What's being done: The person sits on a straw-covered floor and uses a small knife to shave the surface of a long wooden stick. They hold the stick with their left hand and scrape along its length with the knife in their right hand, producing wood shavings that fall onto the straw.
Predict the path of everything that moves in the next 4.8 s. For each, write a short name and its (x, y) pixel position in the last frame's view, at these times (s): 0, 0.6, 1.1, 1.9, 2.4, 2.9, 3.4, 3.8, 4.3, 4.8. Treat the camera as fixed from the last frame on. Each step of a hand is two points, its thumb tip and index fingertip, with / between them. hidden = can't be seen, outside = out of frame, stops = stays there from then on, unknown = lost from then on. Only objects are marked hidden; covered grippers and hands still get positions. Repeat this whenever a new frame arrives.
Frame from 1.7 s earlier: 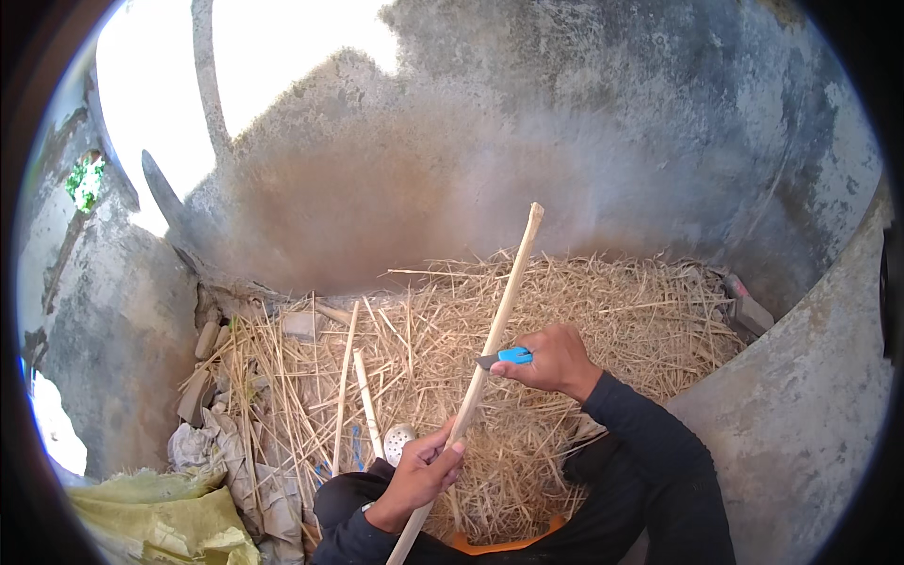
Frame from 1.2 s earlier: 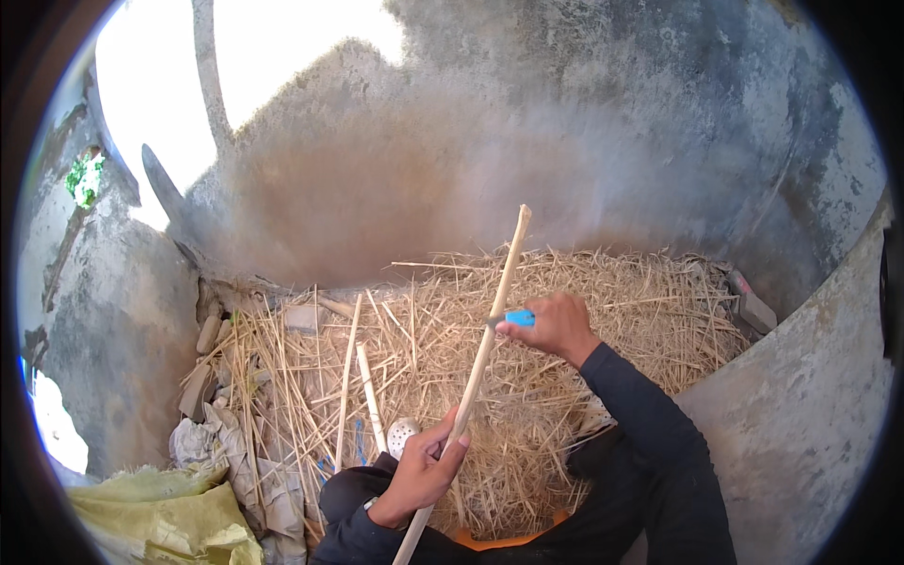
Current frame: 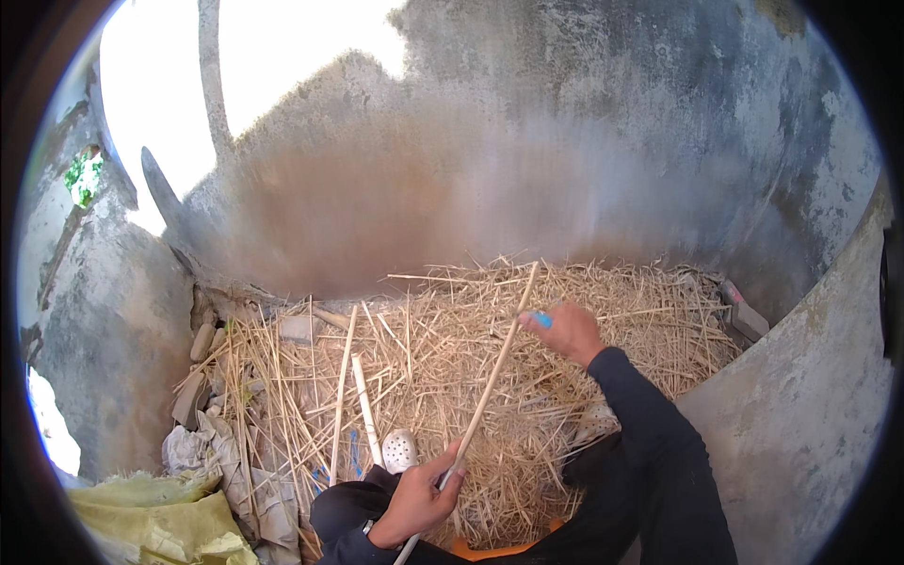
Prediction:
long pale wooden stick: (477, 414) (477, 420) (465, 415) (471, 425) (481, 425) (477, 412) (478, 408) (477, 412) (484, 416) (456, 409)
small blue-handled knife: (537, 319) (521, 338) (491, 385) (526, 332) (538, 339) (573, 314) (505, 383) (534, 307) (543, 309) (610, 293)
right hand: (521, 318)/(555, 332) (507, 345)/(547, 354) (481, 399)/(519, 389) (513, 339)/(548, 349) (522, 342)/(557, 358) (553, 315)/(576, 331) (493, 401)/(531, 382) (514, 322)/(551, 334) (529, 319)/(564, 328) (595, 281)/(616, 313)

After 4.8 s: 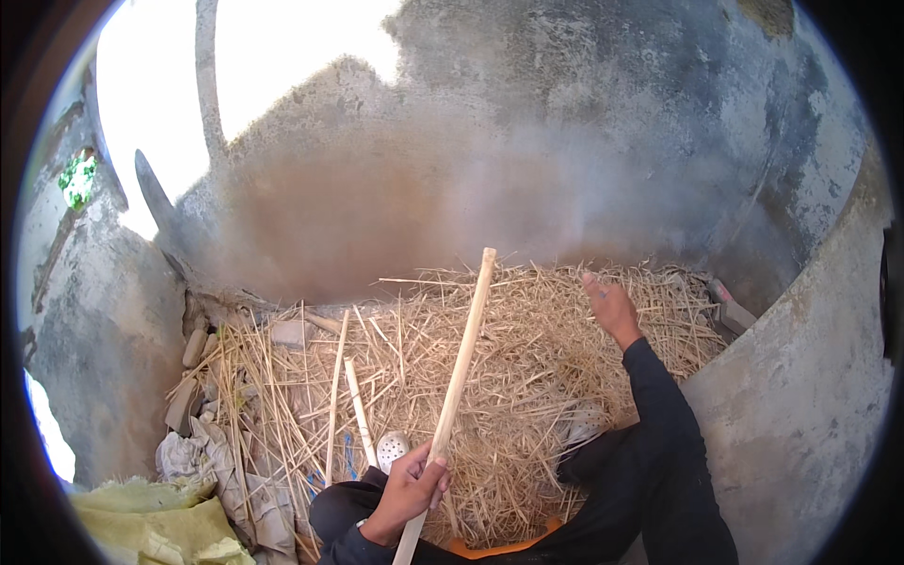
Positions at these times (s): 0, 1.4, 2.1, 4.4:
long pale wooden stick: (451, 407) (460, 425) (459, 432) (466, 411)
small blue-handled knife: (599, 292) (496, 374) (502, 364) (495, 395)
left hand: (448, 459)/(458, 443) (447, 449)/(454, 469) (447, 455)/(450, 476) (462, 474)/(463, 480)
right hand: (584, 281)/(605, 312) (484, 391)/(522, 380) (490, 369)/(523, 379) (483, 405)/(520, 393)

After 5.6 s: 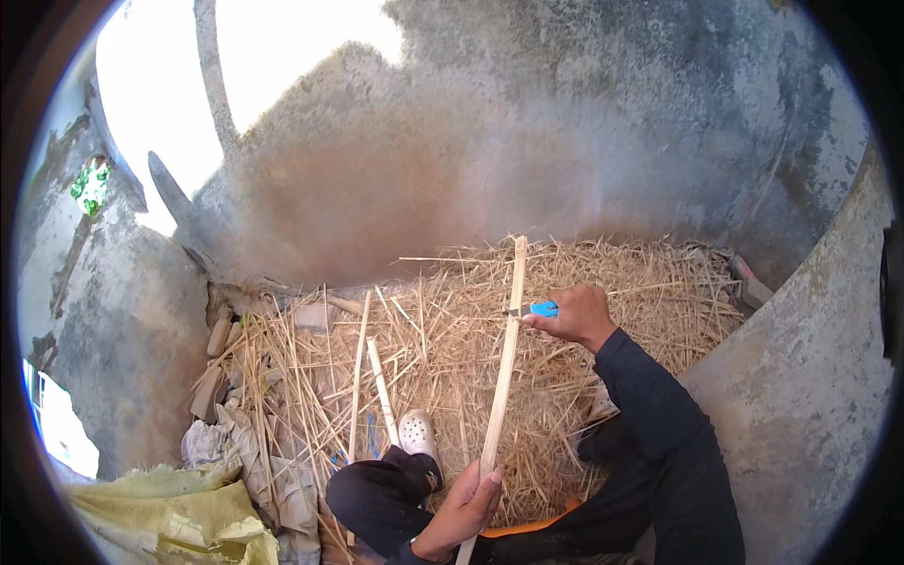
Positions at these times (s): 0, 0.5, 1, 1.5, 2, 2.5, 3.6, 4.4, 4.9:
long pale wooden stick: (500, 401) (533, 415) (500, 405) (497, 399) (510, 402) (529, 416) (489, 400) (519, 410) (528, 417)
small blue-handled knife: (537, 309) (582, 266) (587, 274) (524, 366) (540, 331) (577, 252) (516, 368) (557, 280) (566, 260)
left hand: (499, 471)/(502, 478) (519, 487)/(519, 495) (498, 486)/(499, 492) (503, 482)/(494, 487) (505, 488)/(497, 486) (524, 499)/(512, 503) (495, 482)/(493, 476) (517, 496)/(515, 491) (522, 492)/(522, 489)
right hand: (522, 326)/(561, 320) (565, 272)/(597, 280) (566, 270)/(589, 298) (517, 381)/(552, 365) (526, 350)/(558, 340) (562, 260)/(591, 267) (507, 378)/(544, 360) (545, 289)/(576, 288) (554, 262)/(583, 269)

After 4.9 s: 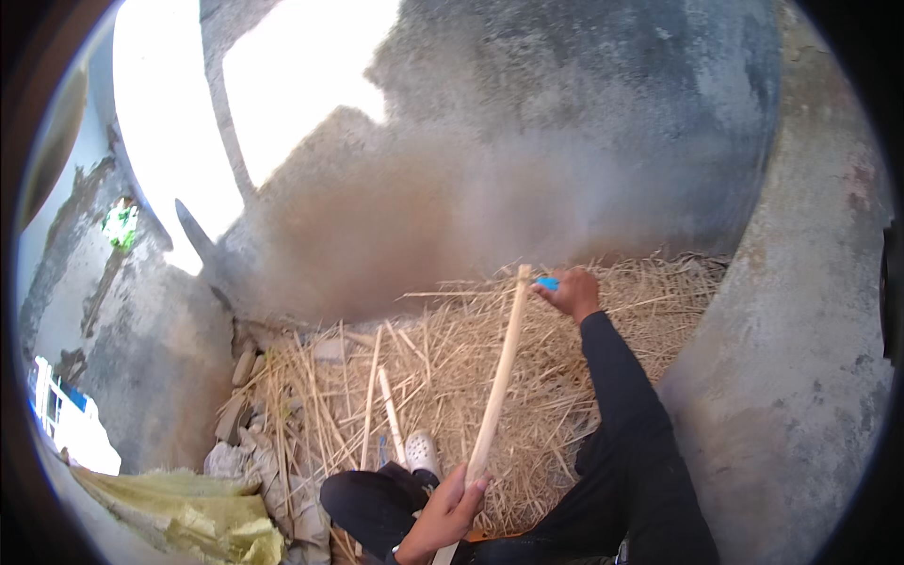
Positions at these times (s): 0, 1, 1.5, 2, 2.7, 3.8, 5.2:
long pale wooden stick: (492, 415) (458, 407) (455, 406) (514, 414) (461, 414) (457, 412) (491, 410)
small blue-handled knife: (542, 282) (490, 342) (488, 342) (583, 257) (497, 321) (548, 300) hidden
left hand: (485, 480)/(488, 480) (458, 474)/(458, 467) (457, 474)/(453, 469) (474, 514)/(474, 506) (457, 485)/(457, 474) (457, 485)/(460, 469) (474, 513)/(481, 488)
right hand: (529, 285)/(561, 290) (473, 365)/(508, 359) (473, 359)/(510, 340) (558, 252)/(578, 279) (482, 338)/(523, 344) (525, 296)/(554, 321) (574, 249)/(586, 282)

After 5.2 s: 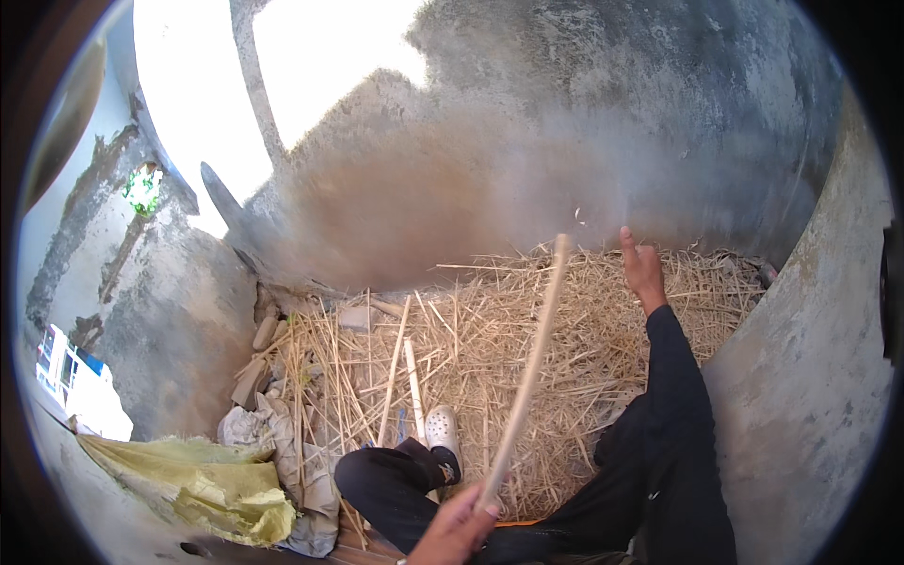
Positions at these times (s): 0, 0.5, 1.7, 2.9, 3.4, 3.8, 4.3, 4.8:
long pale wooden stick: (524, 395) (497, 398) (519, 407) (485, 390) (520, 384) (485, 385) (484, 390) (504, 391)
small blue-handled knife: hidden (531, 324) (585, 248) (517, 335) (600, 259) (520, 342) (517, 330) (586, 272)
left hand: (497, 504)/(505, 477) (474, 470)/(480, 443) (492, 506)/(500, 480) (463, 466)/(483, 442) (477, 490)/(501, 465) (455, 466)/(481, 443) (457, 472)/(483, 450) (467, 486)/(494, 463)
right hand: (615, 233)/(623, 268) (516, 346)/(552, 347) (581, 242)/(605, 268) (498, 355)/(539, 334) (582, 248)/(604, 280) (502, 362)/(540, 350) (499, 348)/(544, 333) (567, 261)/(589, 292)

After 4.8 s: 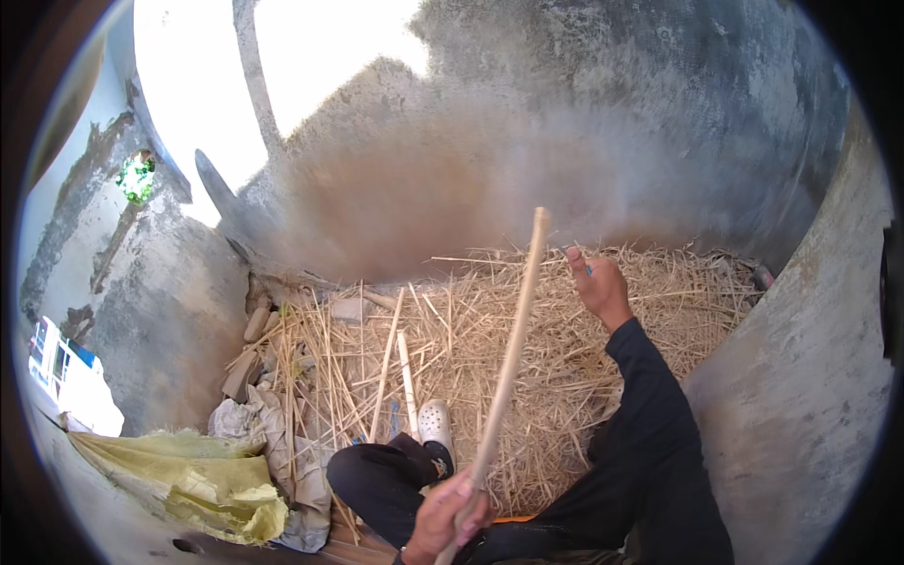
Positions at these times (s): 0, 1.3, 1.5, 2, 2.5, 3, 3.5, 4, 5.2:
long pale wooden stick: (504, 387) (488, 390) (491, 393) (478, 388) (504, 403) (490, 398) (547, 410) (471, 399) (482, 406)
small blue-handled knife: (586, 268) (527, 306) (534, 289) (525, 347) (558, 268) (526, 317) (573, 235) (504, 378) (529, 303)
left hand: (467, 484)/(493, 461) (462, 479)/(480, 455) (466, 486)/(484, 462) (445, 479)/(473, 454) (466, 492)/(487, 470) (459, 485)/(478, 465) (478, 534)/(501, 522) (444, 471)/(477, 470) (448, 488)/(480, 490)
right hand: (568, 257)/(588, 288) (509, 321)/(548, 316) (521, 291)/(554, 297) (517, 350)/(547, 348) (531, 282)/(564, 297) (509, 326)/(540, 333) (572, 236)/(590, 273) (490, 402)/(532, 375) (516, 304)/(550, 304)

